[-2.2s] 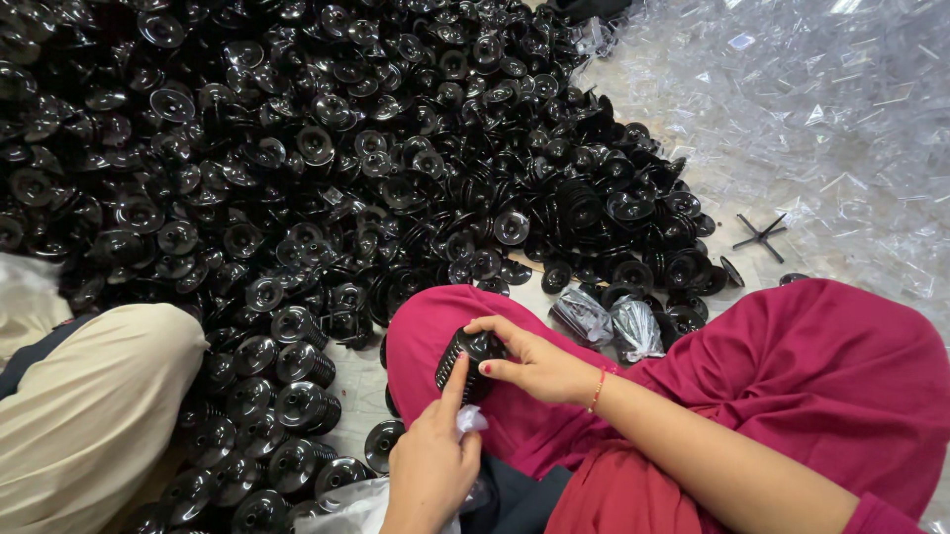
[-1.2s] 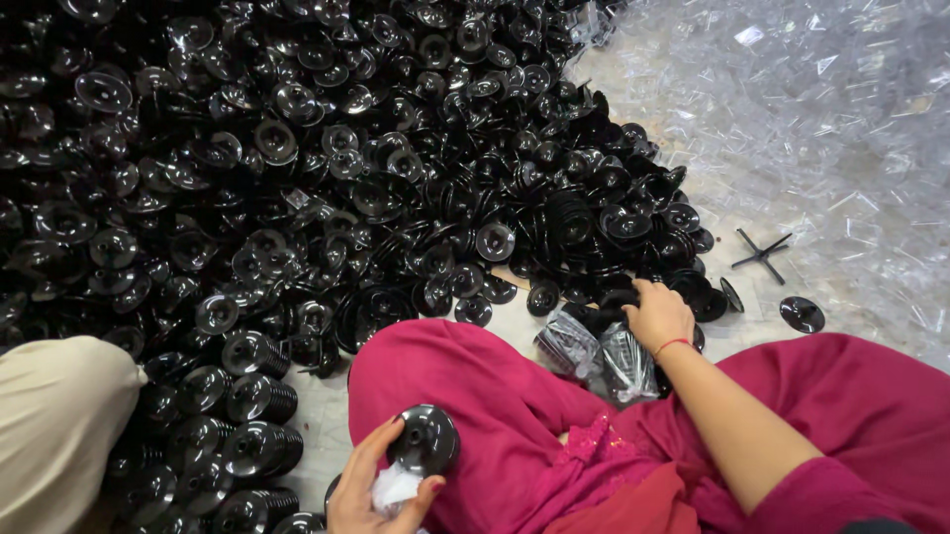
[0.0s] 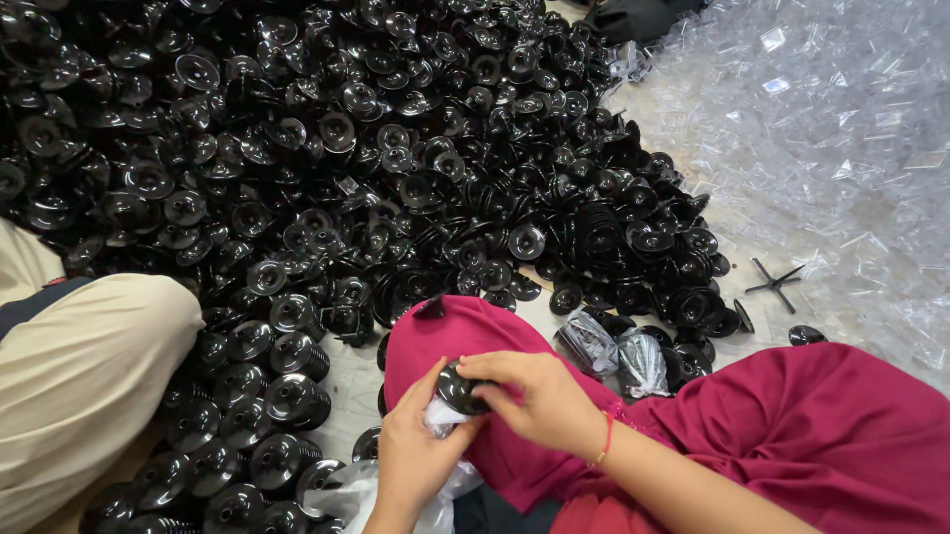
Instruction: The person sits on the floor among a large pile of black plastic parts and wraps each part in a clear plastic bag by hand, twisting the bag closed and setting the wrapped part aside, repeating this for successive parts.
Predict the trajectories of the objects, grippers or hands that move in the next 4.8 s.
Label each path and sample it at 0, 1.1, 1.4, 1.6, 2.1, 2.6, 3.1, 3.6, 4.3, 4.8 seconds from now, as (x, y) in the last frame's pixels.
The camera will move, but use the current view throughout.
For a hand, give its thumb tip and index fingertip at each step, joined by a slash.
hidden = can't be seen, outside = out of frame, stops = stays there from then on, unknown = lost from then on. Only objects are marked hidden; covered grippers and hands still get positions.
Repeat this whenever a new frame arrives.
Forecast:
stack of black plastic discs: (463, 390) (481, 383) stops
bunch of clear plastic bags: (408, 482) (435, 483) (487, 463) (491, 474) (485, 472) (504, 476) (493, 492) (402, 522) (513, 492) (475, 522)
clear plastic bag: hidden hidden hidden hidden hidden hidden (508, 438) (538, 448) (546, 439) (526, 444)
left hand: (480, 419)/(442, 359) (397, 424)/(399, 385) (436, 397)/(436, 358) (467, 406)/(459, 364) (459, 397)/(460, 392) (493, 410)/(474, 362) (459, 403)/(463, 371) (339, 400)/(375, 435) (530, 437)/(528, 392) (422, 451)/(464, 460)
right hand: (479, 394)/(462, 368) (466, 432)/(465, 370) (502, 369)/(497, 362) (509, 403)/(496, 367) (521, 385)/(510, 369) (529, 377)/(515, 368) (531, 375)/(514, 386) (585, 350)/(552, 369) (550, 362)/(556, 389) (569, 345)/(558, 377)

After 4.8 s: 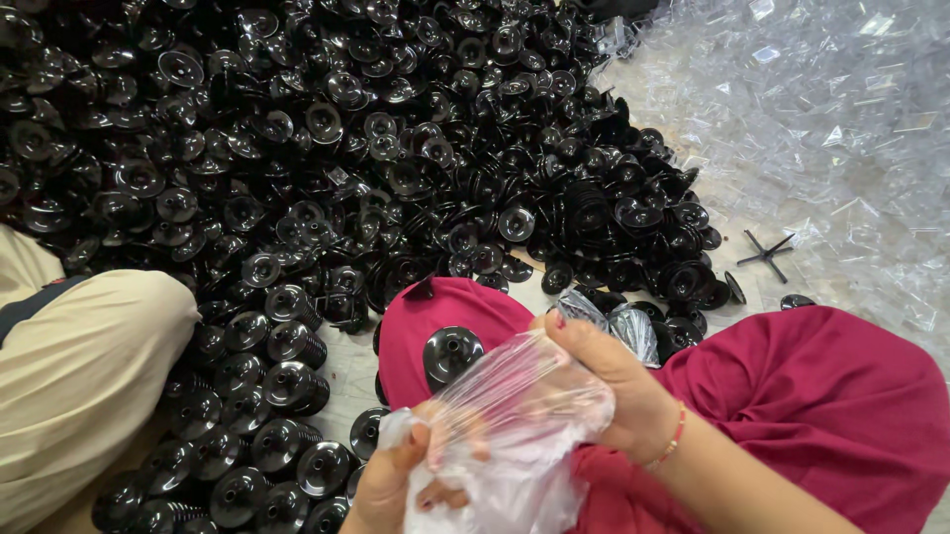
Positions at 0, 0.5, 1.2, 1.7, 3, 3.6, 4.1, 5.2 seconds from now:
stack of black plastic discs: (453, 357) (453, 357) (457, 383) (482, 485) (467, 443) (478, 464) (494, 461) (519, 472)
bunch of clear plastic bags: (468, 492) (433, 490) (440, 478) (400, 482) (403, 493) (423, 509) (444, 514) (447, 502)
clear plastic bag: (512, 415) (467, 422) (461, 392) (475, 452) (462, 438) (478, 464) (493, 464) (514, 469)
left hand: (413, 427)/(456, 435) (411, 426)/(416, 431) (420, 371)/(432, 370) (422, 362)/(430, 385) (430, 444)/(429, 396) (442, 442)/(463, 436) (471, 439)/(486, 442) (504, 469)/(510, 429)
right hand: (550, 317)/(539, 348) (495, 381)/(502, 369) (476, 345)/(467, 344) (477, 371)/(464, 404) (475, 419)/(481, 422) (495, 438)/(493, 429) (520, 443)/(514, 435) (520, 436)/(512, 432)

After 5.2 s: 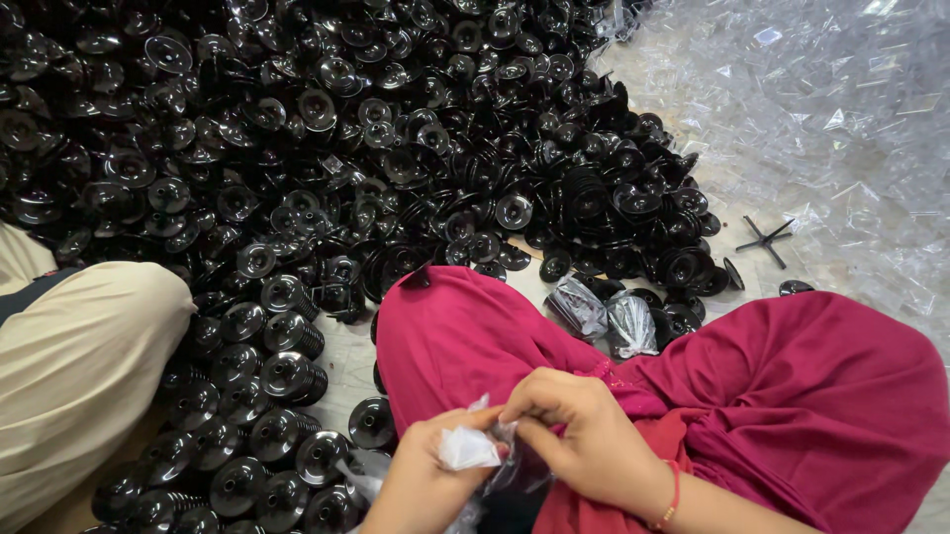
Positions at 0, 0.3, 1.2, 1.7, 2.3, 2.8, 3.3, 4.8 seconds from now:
stack of black plastic discs: (515, 463) (511, 475) (509, 486) (507, 469) (505, 477) (508, 484) (516, 492) (508, 429)
bunch of clear plastic bags: (445, 490) (462, 482) (464, 509) (468, 498) (470, 508) (449, 502) (456, 505) (359, 454)
clear plastic bag: (512, 457) (511, 475) (509, 480) (507, 462) (505, 471) (509, 481) (516, 485) (508, 420)
left hand: (502, 457)/(508, 417) (505, 461)/(510, 432) (497, 465)/(508, 452) (492, 442)/(499, 424) (496, 437)/(492, 429) (483, 430)/(484, 433) (498, 464)/(494, 455) (479, 457)/(494, 433)
right hand: (518, 425)/(510, 421) (510, 440)/(506, 439) (521, 425)/(517, 422) (523, 415)/(520, 406) (519, 424)/(519, 412) (515, 449)/(505, 440) (519, 460)/(506, 447) (529, 388)/(529, 390)

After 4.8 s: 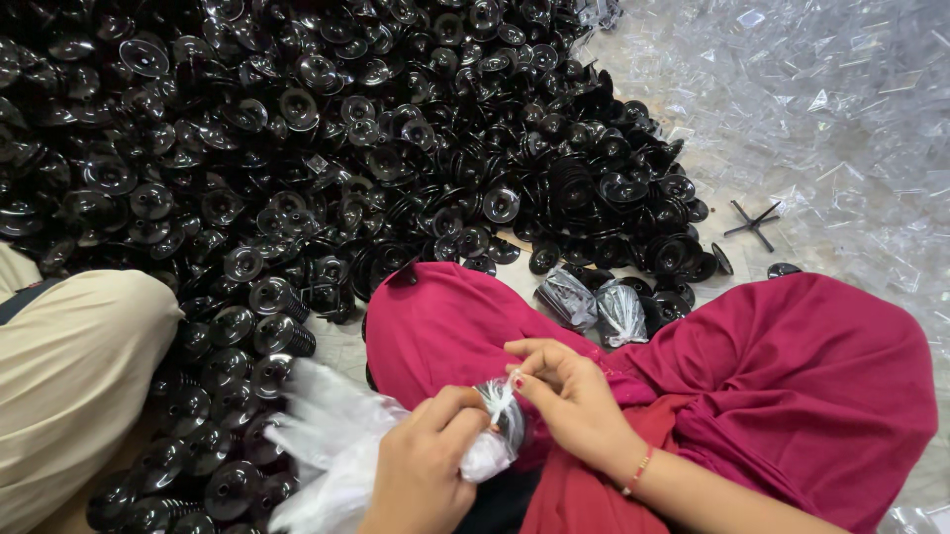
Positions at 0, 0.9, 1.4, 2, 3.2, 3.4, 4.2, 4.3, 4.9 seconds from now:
stack of black plastic discs: (499, 421) (481, 468) (486, 474) (485, 478) (484, 473) (481, 478) (508, 457) (512, 454) (499, 447)
bunch of clear plastic bags: (349, 452) (441, 502) (450, 501) (446, 503) (440, 492) (439, 496) (329, 460) (320, 458) (328, 434)
clear plastic bag: (499, 412) (481, 462) (486, 474) (485, 475) (484, 470) (481, 475) (506, 452) (509, 449) (496, 439)
left hand: (470, 451)/(483, 426) (476, 434)/(482, 426) (494, 442)/(492, 432) (481, 453)/(494, 438) (476, 431)/(480, 424) (476, 434)/(478, 429) (477, 427)/(475, 403) (472, 426)/(467, 406) (482, 441)/(473, 431)
right hand: (519, 381)/(519, 382) (509, 425)/(504, 428) (509, 415)/(490, 410) (503, 427)/(496, 420) (504, 441)/(494, 425) (502, 451)/(493, 432) (497, 440)/(492, 421) (497, 421)/(482, 411) (499, 408)/(493, 410)

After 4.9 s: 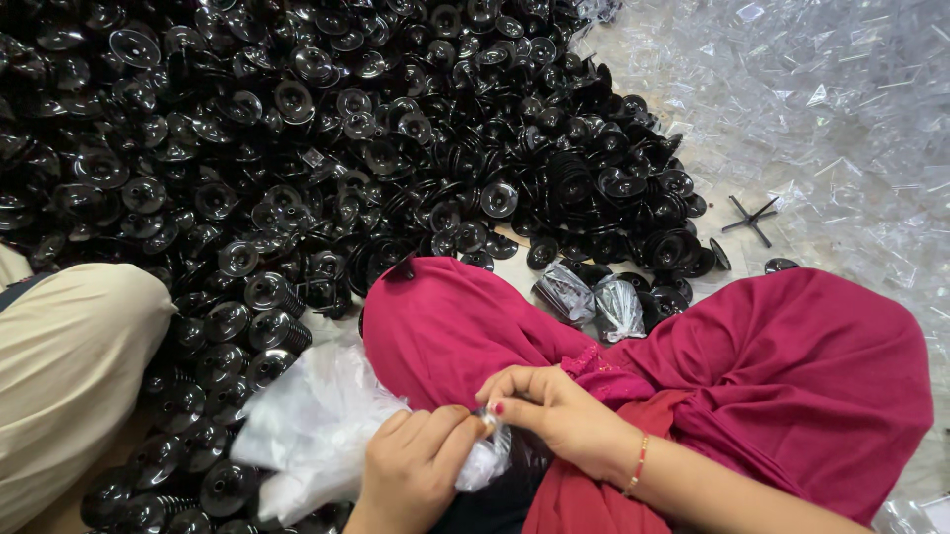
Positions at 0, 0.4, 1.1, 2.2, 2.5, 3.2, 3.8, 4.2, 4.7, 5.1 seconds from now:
stack of black plastic discs: (497, 442) (532, 361) (595, 310) stops
bunch of clear plastic bags: (324, 430) (279, 466) (244, 469) (284, 458) (291, 423) (395, 471) (348, 485) (332, 478) stops
clear plastic bag: (494, 435) (532, 361) (595, 307) stops
stack of black plastic discs: hidden hidden (374, 408) (357, 379) (441, 378) (476, 360) (469, 355) (469, 357) (465, 360) (464, 363)
left hand: (480, 437)/(471, 427) (387, 428)/(384, 393) (387, 440)/(371, 393) (343, 395)/(370, 357) (457, 377)/(427, 349) (441, 397)/(432, 364) (435, 410)/(430, 368) (420, 434)/(440, 363) (422, 434)/(446, 358) (431, 428)/(449, 356)
right hand: (497, 403)/(491, 406) (566, 327)/(559, 327) (546, 361)/(548, 346) (519, 392)/(514, 362) (461, 422)/(429, 337) (498, 384)/(489, 318) (502, 365)/(485, 312) (498, 369)/(480, 317) (496, 376)/(475, 322) (495, 381)/(470, 329)

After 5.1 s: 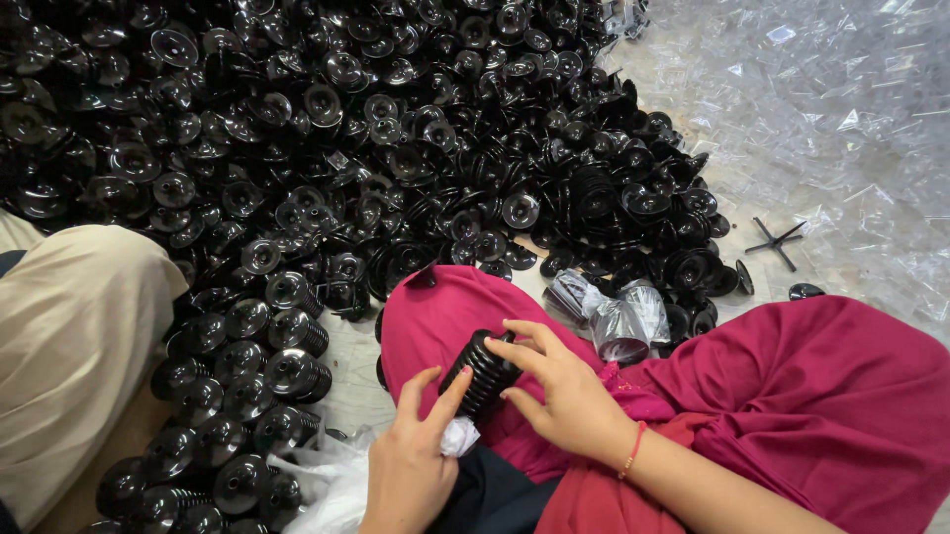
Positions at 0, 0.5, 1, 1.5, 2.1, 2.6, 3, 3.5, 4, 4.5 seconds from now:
bunch of clear plastic bags: (341, 482) (343, 479) (386, 474) (472, 464) (477, 454) (487, 465) (482, 470) (475, 500) (485, 502) (432, 518)
clear plastic bag: hidden hidden hidden hidden hidden (500, 416) (493, 433) (496, 440) (501, 452) (482, 465)
left hand: (443, 439)/(466, 368) (438, 442)/(465, 363) (425, 422)/(417, 359) (429, 398)/(445, 350) (458, 384)/(453, 402) (464, 380)/(454, 347) (461, 388)/(470, 372) (451, 381)/(483, 373) (457, 389)/(483, 416) (411, 422)/(413, 433)
right hand: (511, 396)/(489, 342) (508, 396)/(485, 349) (497, 408)/(460, 382) (478, 432)/(466, 383) (510, 395)/(497, 375) (523, 361)/(520, 365) (529, 375)/(518, 371) (544, 356)/(539, 379) (515, 382)/(514, 405) (562, 375)/(555, 382)

